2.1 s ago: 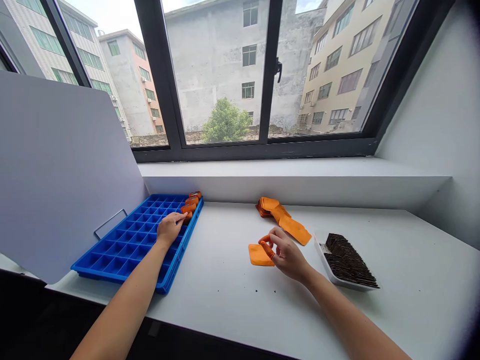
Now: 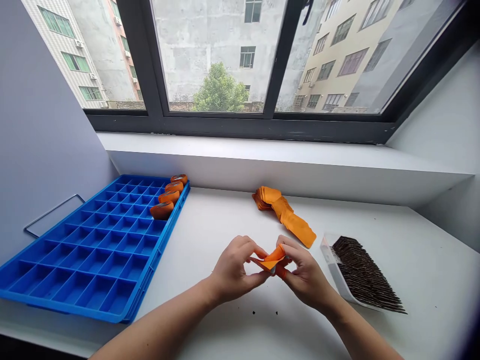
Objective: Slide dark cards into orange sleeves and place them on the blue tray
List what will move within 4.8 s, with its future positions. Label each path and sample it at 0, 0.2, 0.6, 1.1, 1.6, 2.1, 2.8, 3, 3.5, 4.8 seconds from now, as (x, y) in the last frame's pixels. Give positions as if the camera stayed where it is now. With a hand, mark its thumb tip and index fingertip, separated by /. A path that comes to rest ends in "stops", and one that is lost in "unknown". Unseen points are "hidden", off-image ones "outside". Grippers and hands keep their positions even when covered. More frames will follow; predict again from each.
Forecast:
orange sleeve: (270, 261) (272, 261) (276, 264) (263, 254) (265, 253) (265, 251) (267, 256) (272, 260) (281, 271) (280, 273)
dark card: hidden hidden hidden hidden hidden hidden hidden (346, 240) (304, 248) (284, 264)
left hand: (271, 271)/(269, 261) (269, 273)/(272, 258) (269, 274)/(275, 266) (261, 253)/(269, 261) (259, 250)/(270, 257) (255, 251)/(269, 253) (258, 254)/(270, 261) (261, 257)/(274, 263) (272, 266)/(278, 272) (276, 272)/(277, 276)
right hand: (268, 260)/(275, 271) (267, 261)/(277, 270) (264, 261)/(277, 275) (283, 252)/(284, 234) (361, 240)/(369, 253) (336, 259)/(346, 268) (344, 245)/(351, 257) (354, 234)/(357, 244) (318, 246)/(311, 250) (294, 264)/(291, 262)

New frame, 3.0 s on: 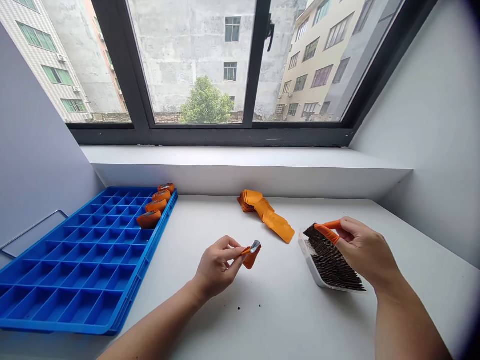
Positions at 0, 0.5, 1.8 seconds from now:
orange sleeve: (251, 256) (258, 265) (256, 266)
dark card: (313, 232) (274, 241) (260, 258)
left hand: (243, 255)/(254, 259) (251, 262)/(257, 266) (254, 266)/(256, 270)
right hand: (318, 226)/(323, 235) (285, 238)/(281, 243) (267, 256)/(265, 255)

